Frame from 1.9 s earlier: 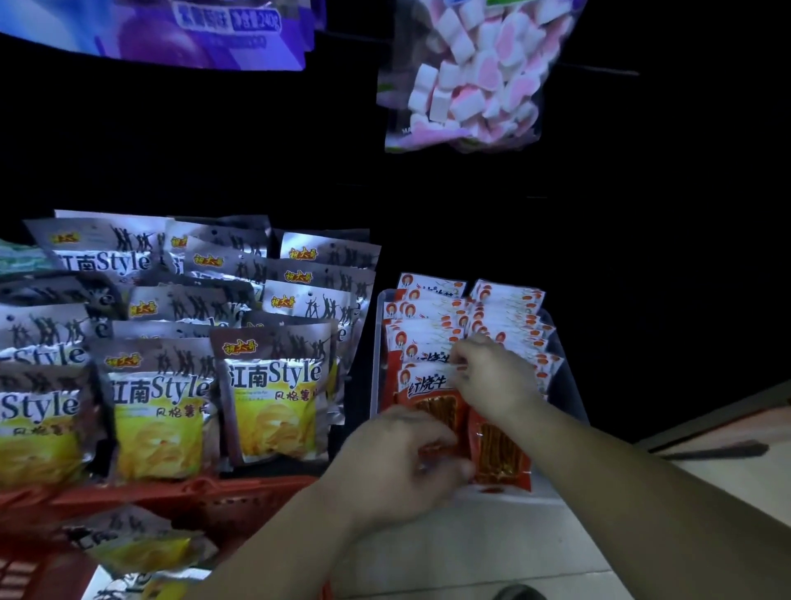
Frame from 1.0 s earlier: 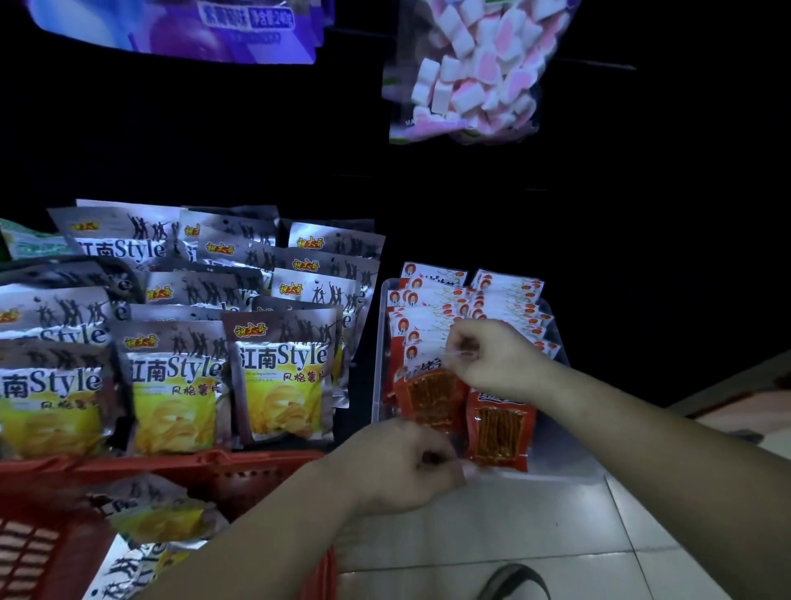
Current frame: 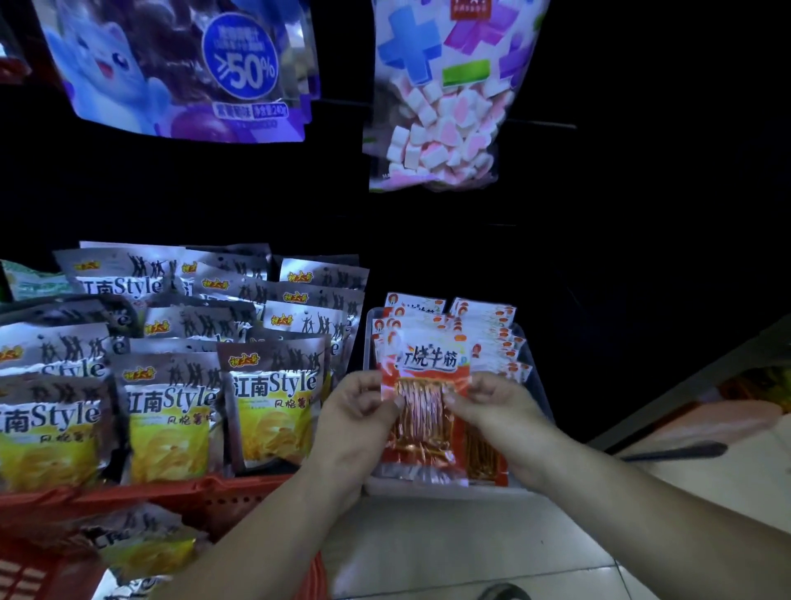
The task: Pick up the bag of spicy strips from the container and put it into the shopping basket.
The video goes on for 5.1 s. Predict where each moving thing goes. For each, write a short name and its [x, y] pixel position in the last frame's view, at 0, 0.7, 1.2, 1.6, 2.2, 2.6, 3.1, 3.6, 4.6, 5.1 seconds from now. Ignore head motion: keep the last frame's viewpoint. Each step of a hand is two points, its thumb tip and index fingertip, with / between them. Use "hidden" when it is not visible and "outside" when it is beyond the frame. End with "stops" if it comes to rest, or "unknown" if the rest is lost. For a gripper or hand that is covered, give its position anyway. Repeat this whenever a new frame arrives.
red and white bag of spicy strips: [423, 406] [424, 392] [415, 381] [422, 398] [417, 392] [431, 392] [422, 459] [425, 471] [430, 465] [425, 458]
left hand: [400, 400]/[392, 384] [420, 435]/[394, 361] [444, 391]/[432, 361] [404, 409]/[388, 351] [410, 398]/[397, 376] [426, 430]/[434, 411] [433, 492]/[416, 458] [397, 467]/[412, 468] [425, 480]/[433, 457] [415, 452]/[429, 443]
right hand: [440, 398]/[447, 393] [451, 396]/[470, 344] [445, 394]/[431, 362] [455, 386]/[470, 334] [457, 369]/[462, 351] [446, 364]/[443, 353] [454, 461]/[424, 448] [441, 473]/[441, 476] [445, 438]/[429, 442] [454, 469]/[437, 448]

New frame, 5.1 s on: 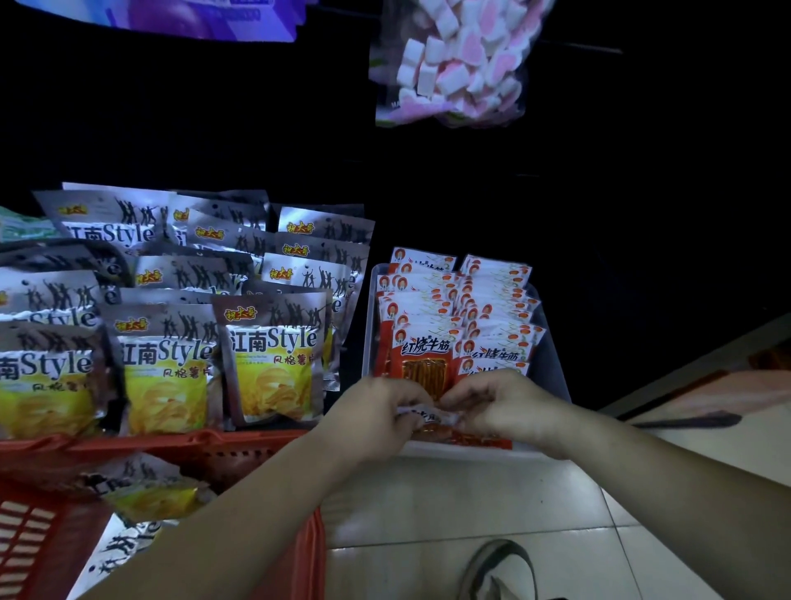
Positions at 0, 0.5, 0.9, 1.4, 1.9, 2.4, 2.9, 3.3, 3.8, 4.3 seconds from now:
red and white bag of spicy strips: [430, 421] [445, 432] [447, 434] [418, 433] stops
red and white bag of spicy strips: [424, 367] [424, 367] [424, 367] [424, 374] [417, 366] [425, 339] [437, 328] [447, 326] [406, 384] [428, 384]
left hand: [419, 414]/[434, 406] [444, 405]/[424, 429] [438, 423]/[440, 424] [396, 362]/[413, 358] [390, 354]/[386, 316] [398, 330]/[372, 275] [427, 375]/[385, 274] [420, 412]/[385, 272] [414, 319]/[411, 317] [394, 346]/[367, 315]
right hand: [459, 433]/[443, 411] [458, 399]/[440, 409] [446, 386]/[440, 410] [422, 348]/[432, 317] [438, 326]/[434, 332] [447, 335]/[459, 279] [452, 356]/[475, 268] [485, 339]/[488, 264] [423, 398]/[404, 364] [477, 332]/[489, 321]

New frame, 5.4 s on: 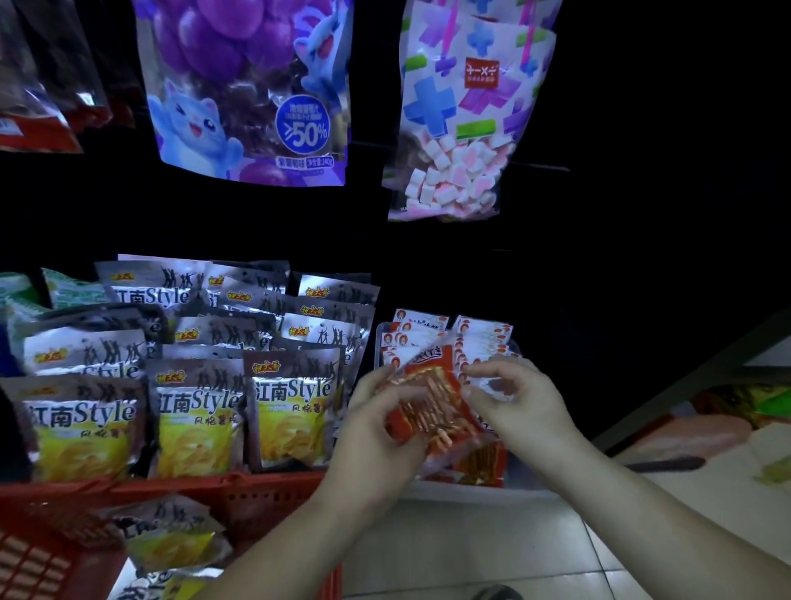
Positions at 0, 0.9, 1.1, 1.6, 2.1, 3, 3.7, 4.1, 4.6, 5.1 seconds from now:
red and white bag of spicy strips: [435, 409] [417, 445] [421, 454] [420, 470] stops
red and white bag of spicy strips: hidden [419, 410] [419, 410] [419, 410] [419, 415] [420, 388] [413, 390] [416, 410] [425, 394] [417, 348]
left hand: [422, 435]/[433, 398] [395, 430]/[415, 401] [401, 441]/[419, 439] [408, 460]/[418, 460] [399, 411]/[410, 399] [407, 387]/[400, 341] [400, 391]/[366, 317] [385, 351]/[337, 281] [390, 364]/[370, 296] [411, 389]/[373, 311]
right hand: [460, 382]/[457, 369] [435, 454]/[421, 441] [437, 459]/[416, 451] [424, 481]/[418, 477] [443, 384]/[439, 369] [419, 350]/[436, 348] [429, 382]/[472, 306] [436, 403]/[426, 334] [442, 387]/[446, 310] [437, 410]/[442, 322]

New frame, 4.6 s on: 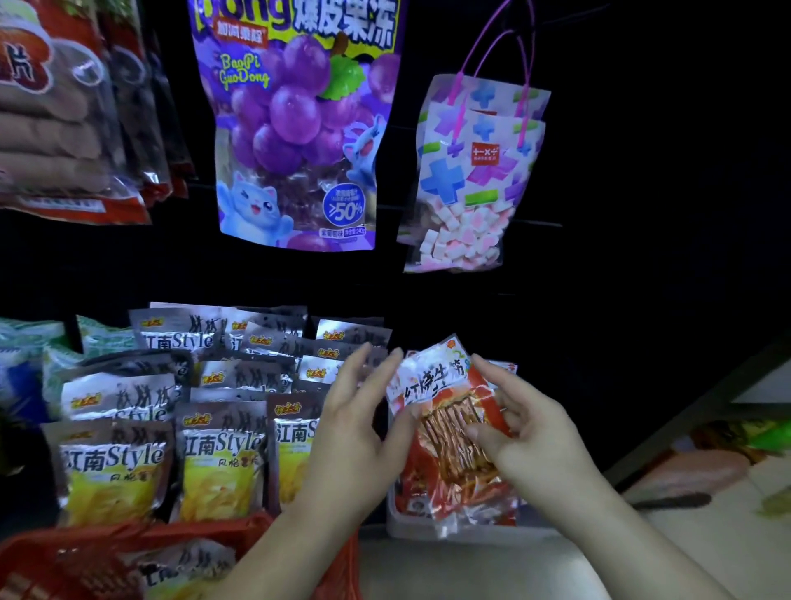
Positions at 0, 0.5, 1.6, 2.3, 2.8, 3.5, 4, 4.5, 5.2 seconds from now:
red and white bag of spicy strips: [454, 433] [444, 392] [457, 427] [439, 405] [438, 446] [436, 492] [437, 507] [437, 507] hidden
left hand: [419, 406]/[400, 345] [439, 429]/[402, 358] [438, 427]/[421, 356] [449, 426]/[445, 386] [412, 430]/[418, 407] [421, 479]/[442, 476] [431, 467]/[439, 462] [406, 439]/[417, 440] [416, 432]/[404, 383]
right hand: [465, 427]/[466, 357] [461, 448]/[462, 367] [464, 407]/[481, 346] [472, 403]/[467, 383] [456, 426]/[456, 422] [454, 446]/[437, 480] [447, 460]/[448, 484] [433, 434]/[441, 423] [433, 410]/[441, 415]

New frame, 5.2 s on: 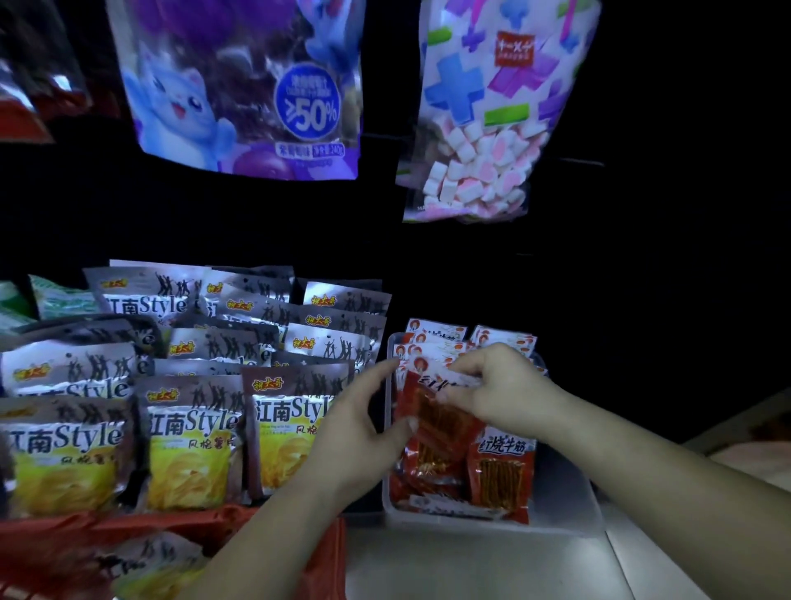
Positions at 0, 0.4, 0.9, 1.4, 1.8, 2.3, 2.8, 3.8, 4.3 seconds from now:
red and white bag of spicy strips: [440, 421] [465, 444] [447, 417] [444, 408] [455, 405] [450, 384] [443, 420] [442, 373] [441, 387]
left hand: [414, 418]/[401, 357] [407, 392]/[412, 347] [399, 392]/[385, 319] [401, 385]/[379, 308] [449, 435]/[432, 346] [489, 441]/[452, 342] [416, 384]/[400, 317] [448, 414]/[437, 349] [406, 415]/[414, 384]
right hand: [435, 391]/[446, 396] [485, 402]/[528, 343] [469, 391]/[524, 320] [468, 387]/[490, 325] [491, 382]/[502, 328] [500, 383]/[503, 322] [463, 392]/[488, 319] [484, 415]/[470, 318] [474, 373]/[487, 385]

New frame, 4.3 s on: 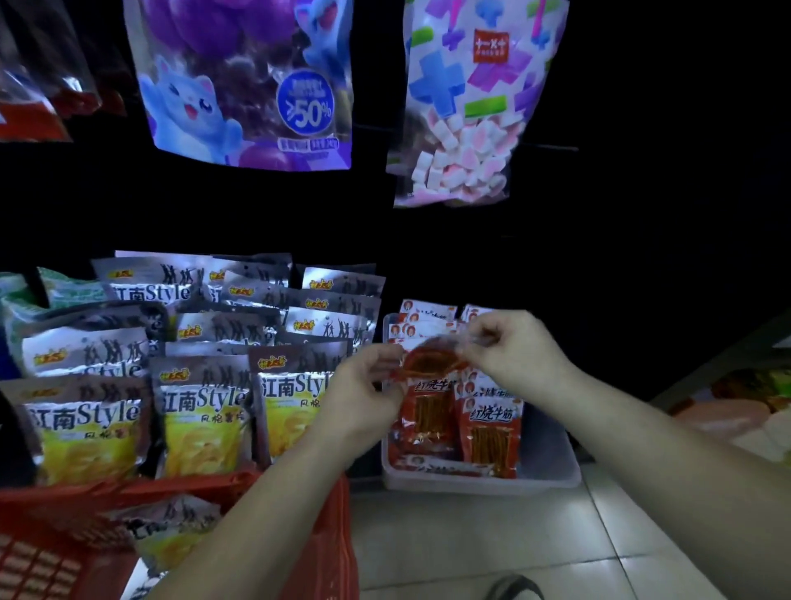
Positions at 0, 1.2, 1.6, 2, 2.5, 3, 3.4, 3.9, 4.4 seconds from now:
red and white bag of spicy strips: [431, 360] [447, 443] [429, 458] [429, 458] [429, 458] [429, 458] [429, 458] hidden hidden
red and white bag of spicy strips: [428, 414] [428, 414] [428, 414] [432, 405] [426, 389] [430, 395] [442, 395] [446, 375] [458, 414]
left hand: [400, 383]/[407, 356] [435, 424]/[449, 422] [425, 412]/[440, 404] [390, 383]/[406, 383] [389, 387]/[403, 387] [461, 430]/[437, 451] [422, 402]/[421, 386] [415, 348]/[403, 338] [411, 374]/[400, 302]
right hand: [460, 344]/[471, 355] [439, 402]/[429, 396] [460, 396]/[463, 421] [432, 380]/[433, 359] [437, 366]/[429, 359] [440, 372]/[438, 376] [442, 368]/[442, 368] [476, 350]/[495, 307] [488, 389]/[510, 325]

